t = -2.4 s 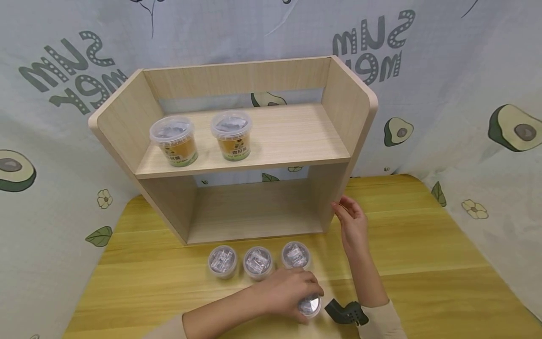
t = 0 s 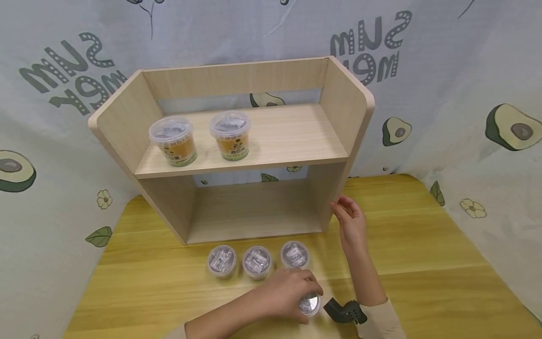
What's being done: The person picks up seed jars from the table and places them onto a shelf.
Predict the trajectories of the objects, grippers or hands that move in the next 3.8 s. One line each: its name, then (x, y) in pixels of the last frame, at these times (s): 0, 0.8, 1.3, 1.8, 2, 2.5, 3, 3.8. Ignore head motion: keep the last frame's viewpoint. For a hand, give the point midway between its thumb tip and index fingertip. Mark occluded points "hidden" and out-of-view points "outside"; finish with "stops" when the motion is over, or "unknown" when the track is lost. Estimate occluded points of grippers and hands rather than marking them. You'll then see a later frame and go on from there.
large seed jar with yellow label: (307, 303) (306, 298) (294, 284) (292, 262) (291, 259) (292, 243) (295, 209) (301, 155)
left hand: (325, 312) (325, 309) (314, 295) (312, 273) (310, 269) (314, 252) (316, 215) (327, 154)

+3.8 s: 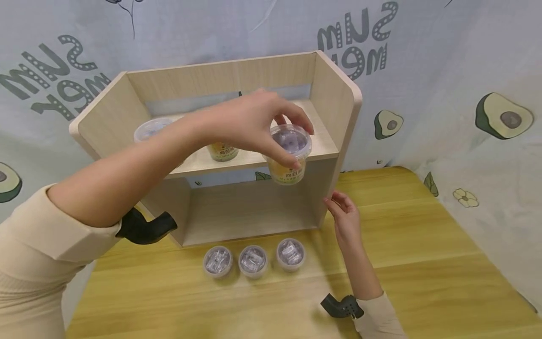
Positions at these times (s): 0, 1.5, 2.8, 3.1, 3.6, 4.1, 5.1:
large seed jar with yellow label: (288, 153) (281, 129) stops
left hand: (314, 151) (307, 122) (302, 103) (290, 114) (277, 150) (260, 186) (241, 252)

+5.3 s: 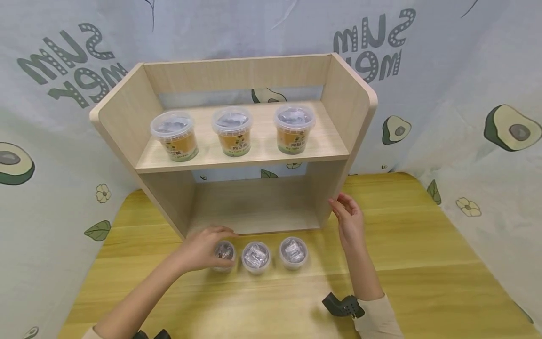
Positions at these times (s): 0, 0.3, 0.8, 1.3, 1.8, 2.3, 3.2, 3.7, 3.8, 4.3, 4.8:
small clear-lidded seed jar: (223, 256) (223, 256) (223, 255) (222, 256) (222, 255) (222, 256) (223, 256) (224, 256) (223, 255) (215, 248) (206, 241)
left hand: (246, 253) (246, 256) (243, 258) (242, 260) (241, 260) (241, 260) (242, 260) (244, 261) (243, 259) (234, 253) (226, 244)

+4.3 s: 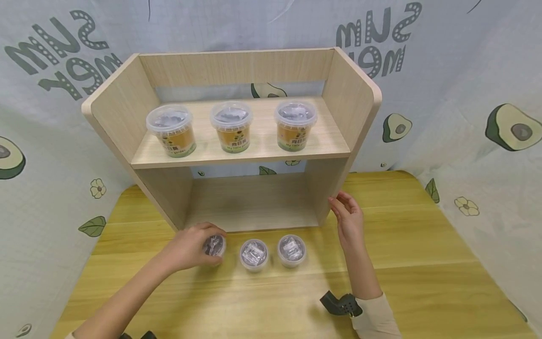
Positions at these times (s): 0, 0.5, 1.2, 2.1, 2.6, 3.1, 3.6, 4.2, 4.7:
small clear-lidded seed jar: (213, 247) (203, 239) (199, 230) (196, 218) stops
left hand: (232, 251) (224, 242) (217, 232) (213, 221) (213, 217) (216, 215) stops

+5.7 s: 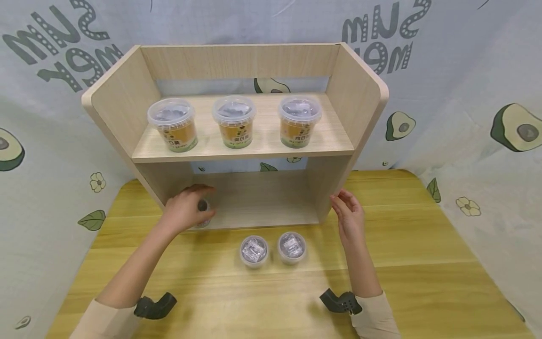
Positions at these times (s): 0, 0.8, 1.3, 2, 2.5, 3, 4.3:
left hand: (224, 201) (245, 209) (271, 238) (275, 252) stops

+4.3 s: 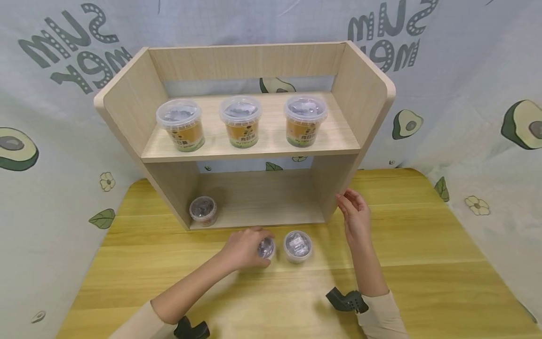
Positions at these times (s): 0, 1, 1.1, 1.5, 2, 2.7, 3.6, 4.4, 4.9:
small clear-lidded seed jar: (263, 249) (259, 229) (256, 226) (250, 214) (249, 208) stops
left hand: (281, 251) (277, 231) (275, 228) (269, 216) (267, 209) (267, 207) (267, 207) (266, 206) (267, 200)

